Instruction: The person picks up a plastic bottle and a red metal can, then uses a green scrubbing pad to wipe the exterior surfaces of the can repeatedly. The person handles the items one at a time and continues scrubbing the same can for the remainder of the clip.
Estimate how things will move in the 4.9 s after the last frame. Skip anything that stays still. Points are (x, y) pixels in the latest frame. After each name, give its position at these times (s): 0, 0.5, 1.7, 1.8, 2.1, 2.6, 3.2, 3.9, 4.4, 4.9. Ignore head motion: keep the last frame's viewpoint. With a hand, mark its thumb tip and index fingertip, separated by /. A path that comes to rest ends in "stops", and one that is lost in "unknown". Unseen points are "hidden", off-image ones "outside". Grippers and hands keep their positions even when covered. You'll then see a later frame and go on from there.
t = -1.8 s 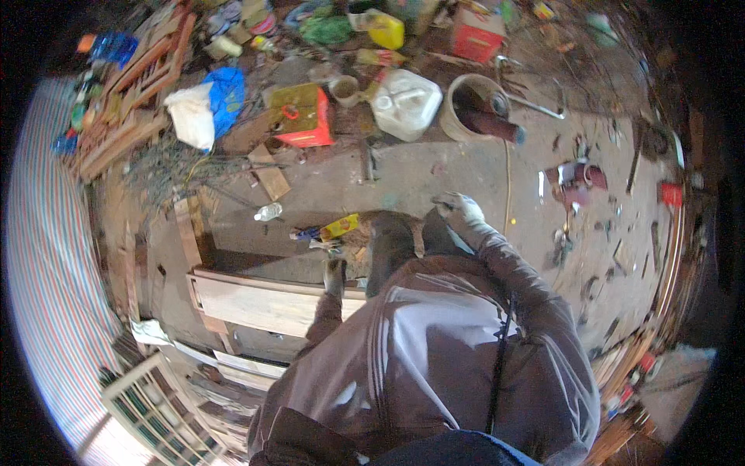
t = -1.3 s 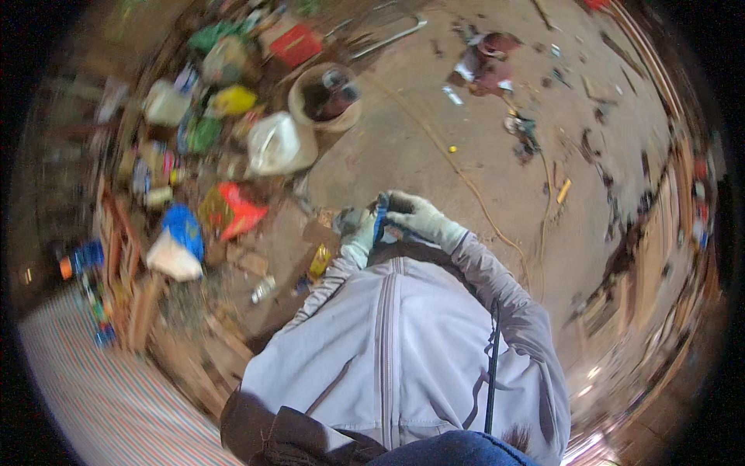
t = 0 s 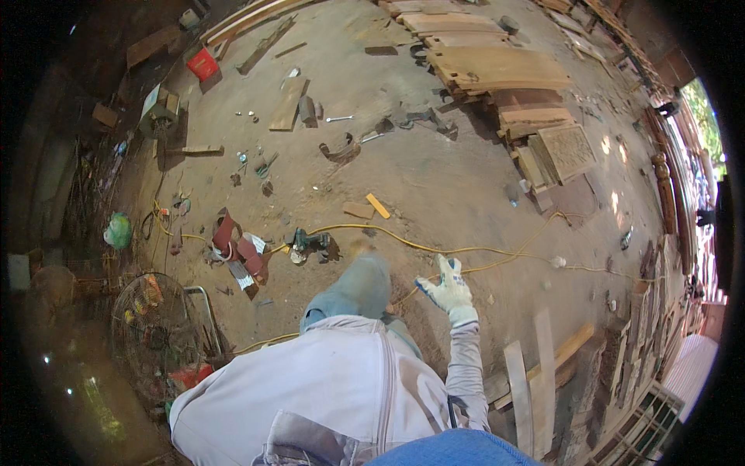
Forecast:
left hand: (284, 334)/(283, 340) (333, 146)/(331, 150) outside outside (287, 0)/outside outside outside outside outside outside
right hand: (421, 279)/(445, 252) (447, 258)/(454, 253) (385, 22)/(391, 29) (385, 15)/(390, 20) outside outside outside outside outside outside

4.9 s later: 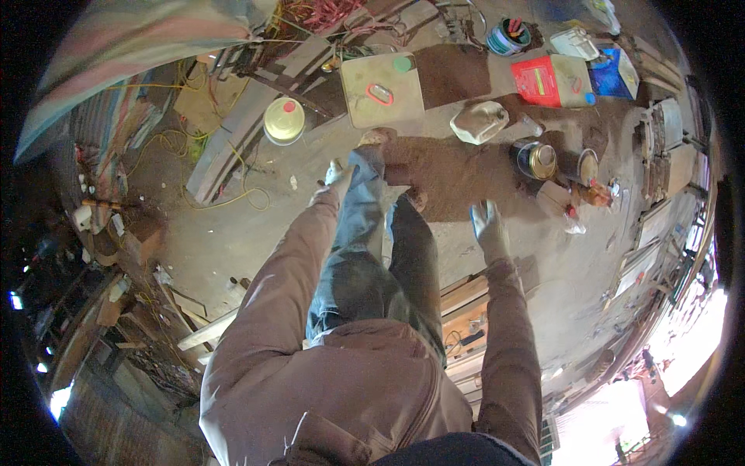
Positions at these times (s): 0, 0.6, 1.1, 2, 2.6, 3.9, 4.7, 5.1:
dusty red metal can with dull top: (383, 93) (389, 106) (406, 104) (383, 99) (384, 96) (403, 101) hidden hidden
green plastic cap: (402, 64) (414, 82) (434, 97) (414, 75) (424, 68) hidden (252, 372) (259, 368)
left hand: (356, 165)/(341, 157) (375, 83)/(357, 75) (393, 91)/(381, 78) (372, 78)/(336, 62) (362, 86)/(338, 70) (358, 139)/(354, 141) (400, 289)/(397, 289) (396, 374)/(395, 369)
right hand: (469, 211)/(481, 203) (407, 84)/(421, 80) (429, 100)/(442, 90) (410, 86)/(410, 83) (423, 78)/(428, 72) (269, 326)/(268, 332) (256, 370)/(255, 374) (265, 371)/(259, 370)

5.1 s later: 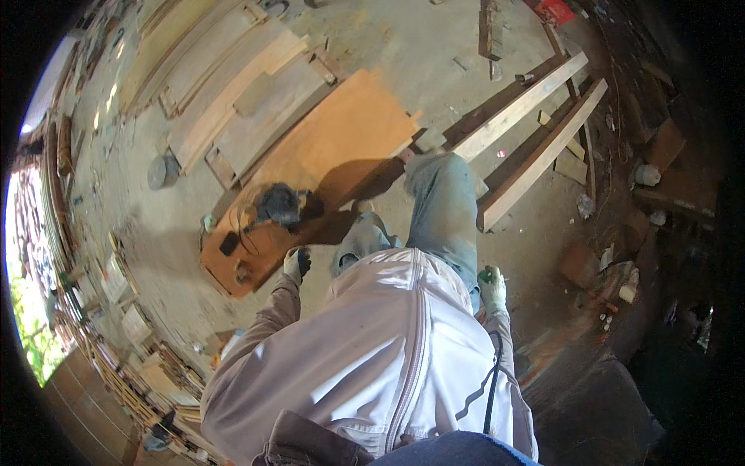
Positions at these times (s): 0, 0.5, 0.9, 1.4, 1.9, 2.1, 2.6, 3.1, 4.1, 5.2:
green plastic cap: (485, 276) (527, 98) outside outside outside outside outside hidden hidden hidden
left hand: (301, 248)/(304, 246) (349, 118)/(353, 120) (374, 78)/(377, 79) outside outside outside outside outside unknown
right hand: (478, 278)/(487, 269) (536, 155)/(537, 156) (524, 3)/outside outside outside outside outside unknown

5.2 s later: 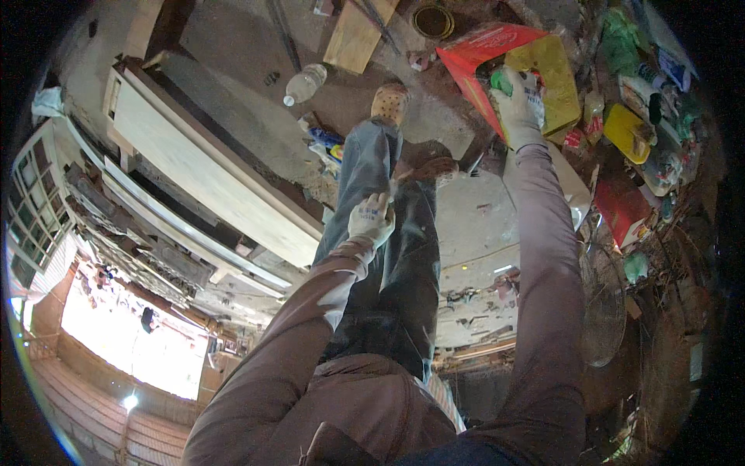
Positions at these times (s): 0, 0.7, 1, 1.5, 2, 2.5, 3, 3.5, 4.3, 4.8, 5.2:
right hand: (493, 89)/(505, 66) (492, 92)/(498, 69) (510, 71)/(525, 80) (515, 68)/(525, 72) (502, 63)/(528, 75) (501, 75)/(519, 64) (497, 66)/(520, 83) (497, 70)/(519, 81) (490, 69)/(514, 81) (489, 83)/(499, 64) (480, 81)/(502, 65)

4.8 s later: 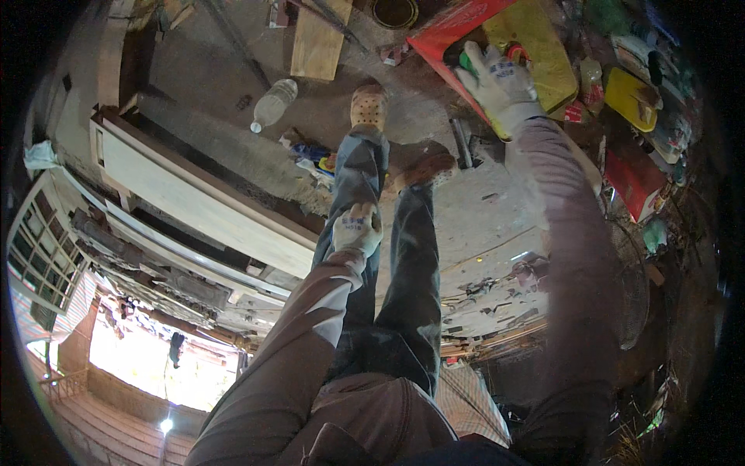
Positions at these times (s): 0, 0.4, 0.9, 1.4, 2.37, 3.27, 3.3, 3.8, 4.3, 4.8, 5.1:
red metal can with shiny gold top: (497, 62) (497, 62) (496, 64) (484, 72) (467, 82) (484, 46) (485, 45) (481, 60) (436, 112) (445, 120) (436, 125)
green plastic cap: (469, 61) (473, 59) (475, 62) (446, 65) (419, 111) (478, 37) (479, 34) (441, 70) (393, 181) (400, 161) (393, 175)
left hand: (376, 217)/(371, 213) (374, 220)/(369, 213) (370, 219)/(366, 213) (366, 219)/(362, 213) (364, 215)/(359, 209) (427, 254)/(420, 247) (432, 262)/(424, 254) (443, 346)/(437, 341) (408, 216)/(396, 204) (399, 150)/(380, 144) (396, 160)/(379, 157)
right hand: (465, 67)/(473, 43) (453, 66)/(477, 43) (500, 53)/(525, 51) (497, 58)/(495, 64) (467, 95)/(474, 94) (501, 31)/(521, 31) (502, 29)/(522, 29) (468, 68)/(494, 60) (420, 174)/(429, 176) (428, 172)/(434, 173) (429, 177)/(435, 176)

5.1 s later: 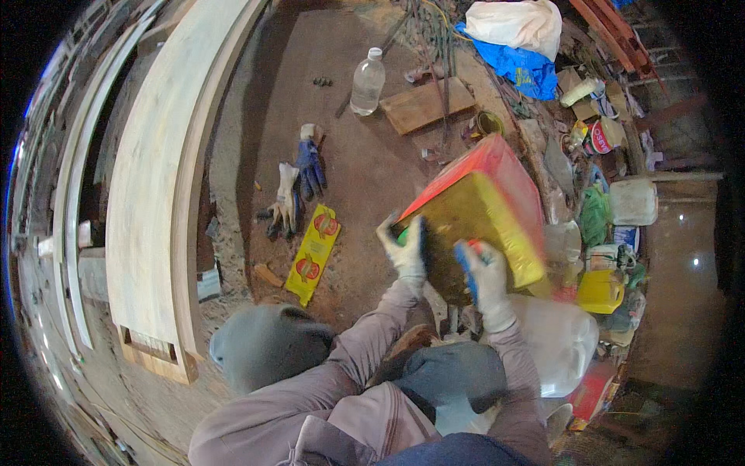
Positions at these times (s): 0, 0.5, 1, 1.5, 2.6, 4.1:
red metal can with shiny gold top: (477, 217) (469, 229) (464, 236) (502, 215) (463, 236) (483, 220)
green plastic cap: (404, 236) (407, 277) (402, 275) (459, 231) (388, 272) (428, 240)
left hand: (422, 218)/(396, 212) (430, 268)/(391, 251) (419, 261)/(391, 251) (474, 232)/(433, 220) (393, 255)/(380, 251) (428, 229)/(413, 224)
right hand: (467, 243)/(469, 252) (456, 284)/(454, 296) (450, 284)/(446, 296) (514, 230)/(509, 247) (441, 295)/(432, 297) (493, 244)/(487, 258)

